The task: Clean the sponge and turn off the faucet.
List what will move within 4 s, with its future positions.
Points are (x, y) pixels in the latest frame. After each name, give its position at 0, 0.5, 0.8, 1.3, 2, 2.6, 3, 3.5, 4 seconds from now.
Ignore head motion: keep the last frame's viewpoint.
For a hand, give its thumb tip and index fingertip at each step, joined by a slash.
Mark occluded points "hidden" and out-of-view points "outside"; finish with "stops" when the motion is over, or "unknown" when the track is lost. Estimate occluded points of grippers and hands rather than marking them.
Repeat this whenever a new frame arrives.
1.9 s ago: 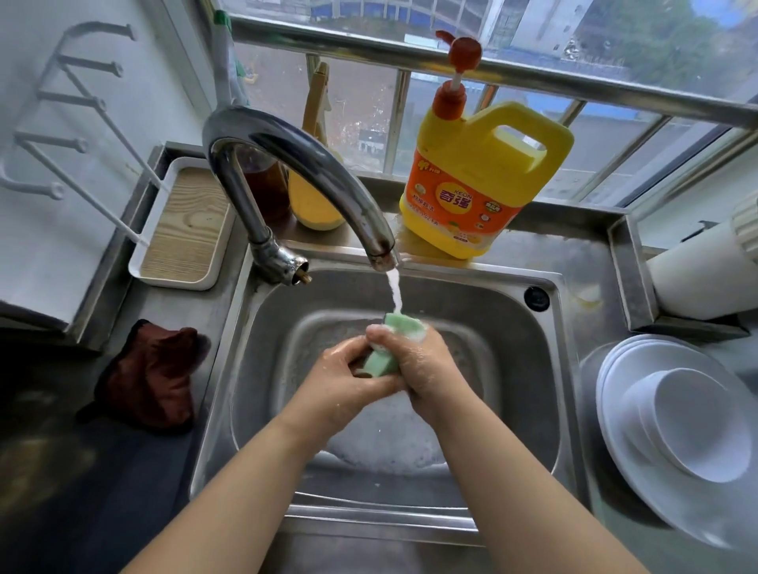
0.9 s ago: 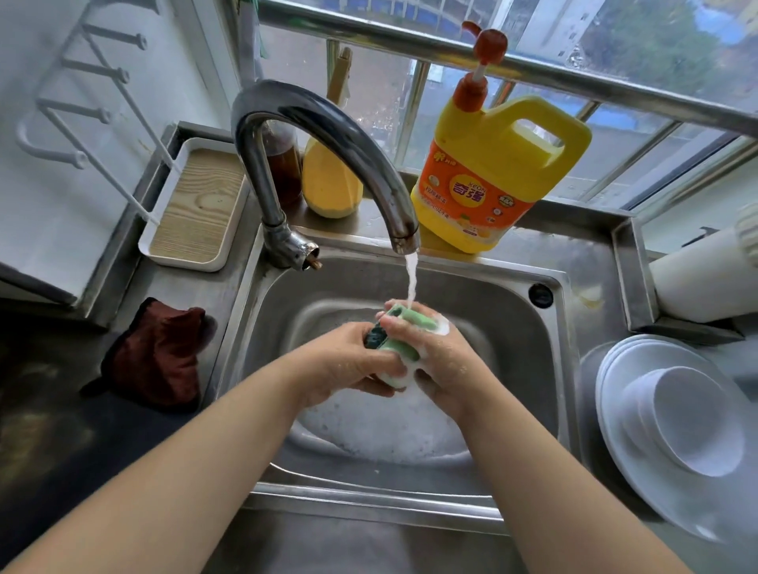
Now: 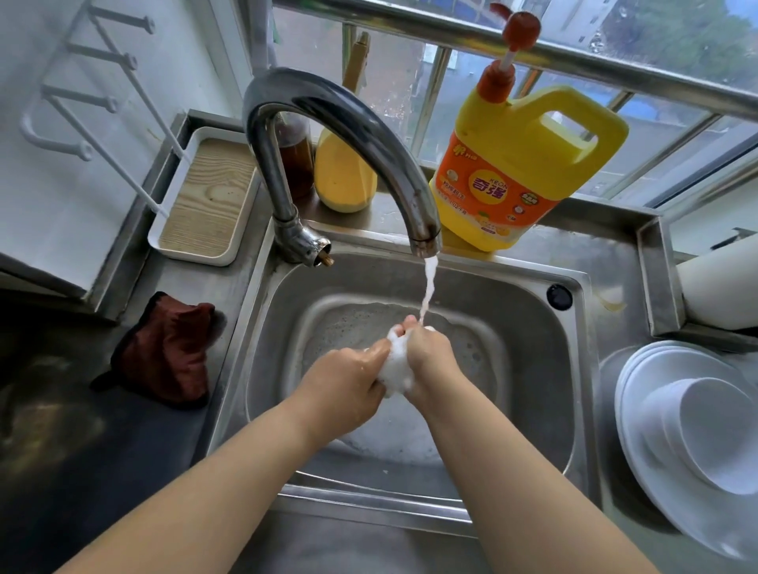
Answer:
green sponge with dark scouring pad: (396, 360) (329, 346) (327, 356) (354, 348) (483, 373) (466, 368) (470, 371) (418, 338) (400, 321)
left hand: (381, 370)/(399, 329) (330, 356)/(327, 359) (332, 365)/(327, 367) (372, 396)/(346, 353) (444, 292)/(463, 305) (449, 238)/(469, 243) (465, 240)/(485, 242) (390, 320)/(378, 298) (360, 304)/(378, 316)
right hand: (407, 323)/(393, 333) (403, 268)/(408, 291) (412, 251)/(413, 272) (381, 343)/(384, 350) (510, 388)/(501, 382) (493, 382)/(486, 376) (499, 385)/(490, 380) (452, 349)/(441, 336) (426, 349)/(426, 320)

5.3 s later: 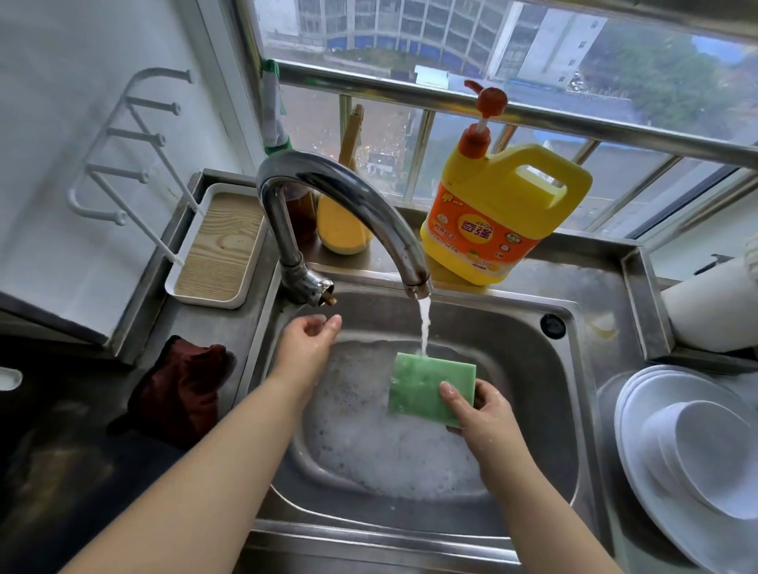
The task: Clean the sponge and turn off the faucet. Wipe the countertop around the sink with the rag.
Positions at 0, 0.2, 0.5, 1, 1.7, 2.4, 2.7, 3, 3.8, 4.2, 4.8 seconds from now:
green sponge with dark scouring pad: (431, 388) (430, 392) (428, 397) (430, 402) (243, 334) (204, 283) stops
large yellow dish soap pump jug: (496, 213) (496, 213) (496, 213) (496, 213) (496, 213) (496, 213) (496, 213) (489, 217) (440, 192) stops
left hand: (337, 316)/(329, 320) (330, 279)/(341, 302) (324, 280)/(339, 302) (367, 328)/(360, 330) (219, 361)/(221, 353) (174, 314)/(173, 301) (354, 329)/(359, 327) (379, 300)/(385, 298) (356, 289)/(364, 288) (357, 340)/(362, 340) (186, 406)/(144, 376)
right hand: (439, 385)/(446, 383) (439, 389)/(444, 386) (435, 395)/(441, 392) (433, 408)/(446, 395) (372, 401)/(368, 390) (404, 407)/(402, 398) (490, 310)/(492, 298) (545, 174)/(561, 142) (494, 147)/(496, 103) (466, 335)/(473, 337) (338, 418)/(327, 397)

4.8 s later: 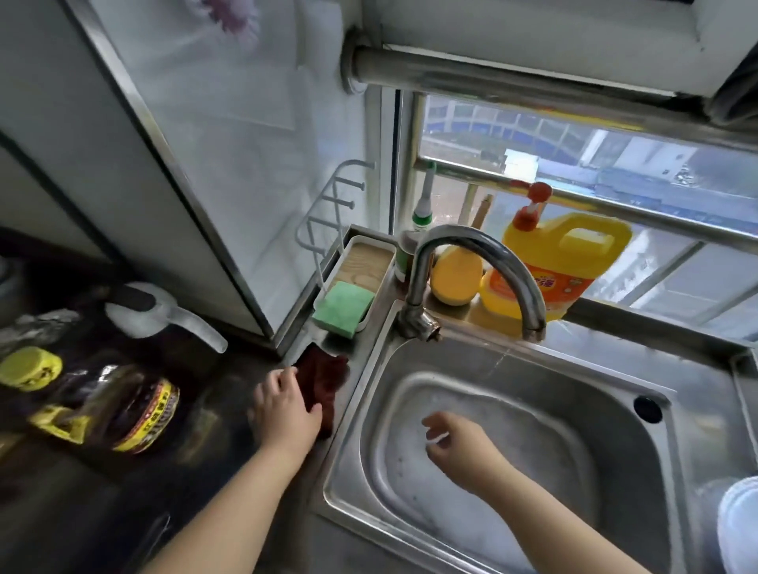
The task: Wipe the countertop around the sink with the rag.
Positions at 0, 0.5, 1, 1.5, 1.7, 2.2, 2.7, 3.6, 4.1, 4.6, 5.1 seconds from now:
dark red rag with black trim: (317, 381) (330, 380) (449, 409) (485, 426) (494, 435) (509, 441) (526, 437) (512, 444) (531, 429) (533, 435) (551, 429)
left hand: (316, 398)/(292, 367) (327, 387)/(324, 373) (434, 417)/(434, 402) (505, 432)/(487, 420) (504, 448)/(500, 425) (514, 488)/(532, 455) (519, 484)/(512, 471) (517, 475)/(509, 450) (531, 456)/(541, 455) (550, 470)/(529, 419) (551, 403)/(548, 429)
right hand: (432, 439)/(422, 421) (428, 442)/(415, 422) (456, 427)/(465, 412) (495, 443)/(485, 419) (497, 441)/(501, 428) (496, 449)/(507, 442) (516, 424)/(507, 424) (510, 407)/(516, 434) (526, 402)/(511, 397) (522, 410)/(517, 422) (539, 411)/(525, 388)

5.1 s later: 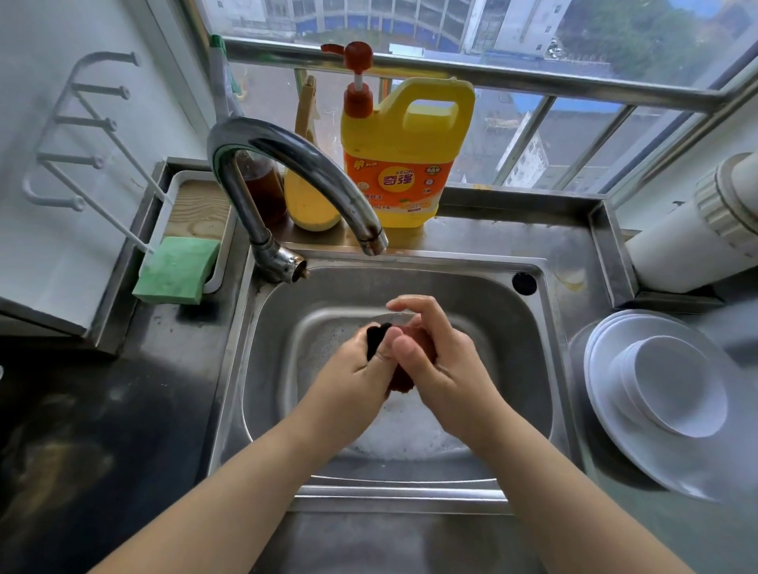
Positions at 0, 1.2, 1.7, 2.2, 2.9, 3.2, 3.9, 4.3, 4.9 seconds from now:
dark red rag with black trim: (397, 355) (395, 356) (398, 337) (393, 364) (378, 367) (332, 363) (155, 393) (181, 329) (181, 342)
left hand: (404, 319)/(414, 346) (373, 330)/(393, 365) (377, 306)/(397, 360) (376, 339)/(371, 363) (361, 357)/(351, 348) (328, 374)/(320, 368) (119, 418)/(86, 393) (71, 452)/(73, 424) (42, 476)/(43, 457)
right hand: (389, 334)/(383, 309) (392, 341)/(392, 322) (403, 309)/(410, 338) (396, 349)/(394, 362) (392, 375)/(366, 332) (334, 362)/(346, 336) (182, 395)/(189, 337) (141, 357)/(141, 321) (146, 368)/(144, 329)

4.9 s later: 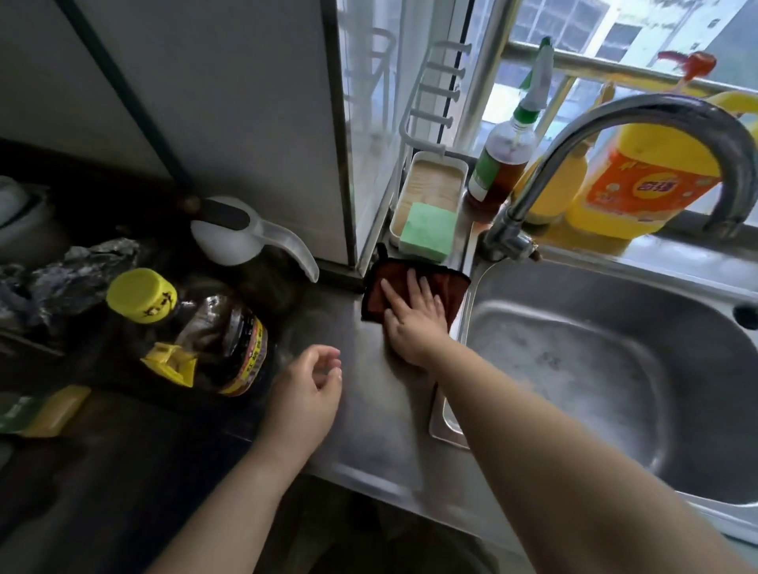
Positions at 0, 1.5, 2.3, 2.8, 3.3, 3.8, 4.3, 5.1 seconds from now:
dark red rag with black trim: (415, 293) (621, 552) (493, 496) (628, 531) (550, 479) (400, 447) (724, 572) outside
left hand: (338, 367)/(343, 352) (472, 493)/(489, 490) (515, 501)/(506, 475) (565, 423)/(629, 469) (466, 452)/(447, 422) (363, 489)/(361, 463) (535, 496)/(546, 470) outside
right hand: (385, 308)/(383, 276) outside/(562, 521) (606, 520)/(592, 507) (594, 441)/(557, 448) (532, 415)/(502, 414) (367, 497)/(352, 455) outside/(658, 529) outside

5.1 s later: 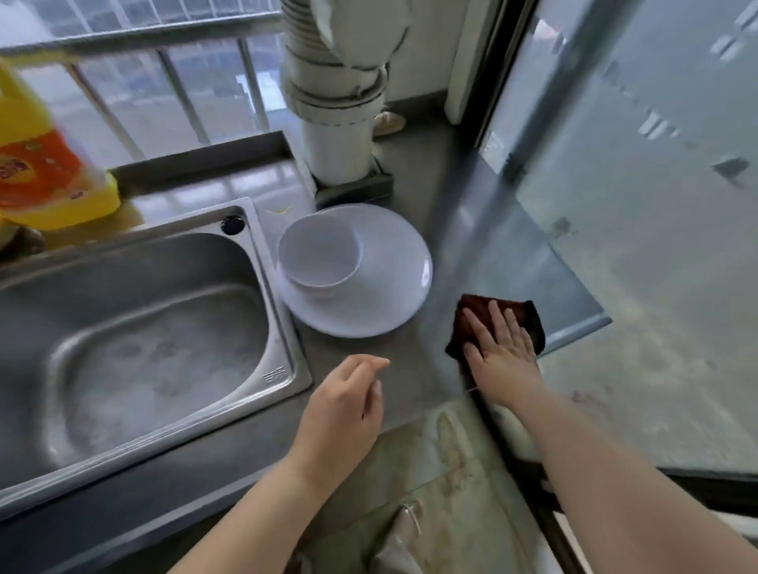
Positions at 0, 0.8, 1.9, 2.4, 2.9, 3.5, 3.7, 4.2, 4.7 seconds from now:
dark red rag with black trim: (496, 330) (470, 273) (544, 265) (496, 226) (471, 289) stops
stack of white plates and bowls: (353, 269) (353, 269) (353, 269) (353, 269) (353, 269) (356, 268) (374, 258) (483, 212) (483, 200)
left hand: (376, 381)/(386, 369) (439, 231)/(441, 229) (438, 220)/(442, 202) (430, 252)/(438, 236) (348, 272)/(355, 258) (300, 302)/(300, 301) (315, 297)/(318, 286) (420, 228)/(420, 235) (388, 236)/(385, 232)
right hand: (465, 341)/(467, 307) (445, 306)/(438, 274) (514, 288)/(512, 259) (472, 251)/(462, 223) (442, 309)/(435, 281) (420, 263)/(427, 281) (444, 260)/(453, 278) (541, 232)/(540, 245) (492, 272)/(490, 264)

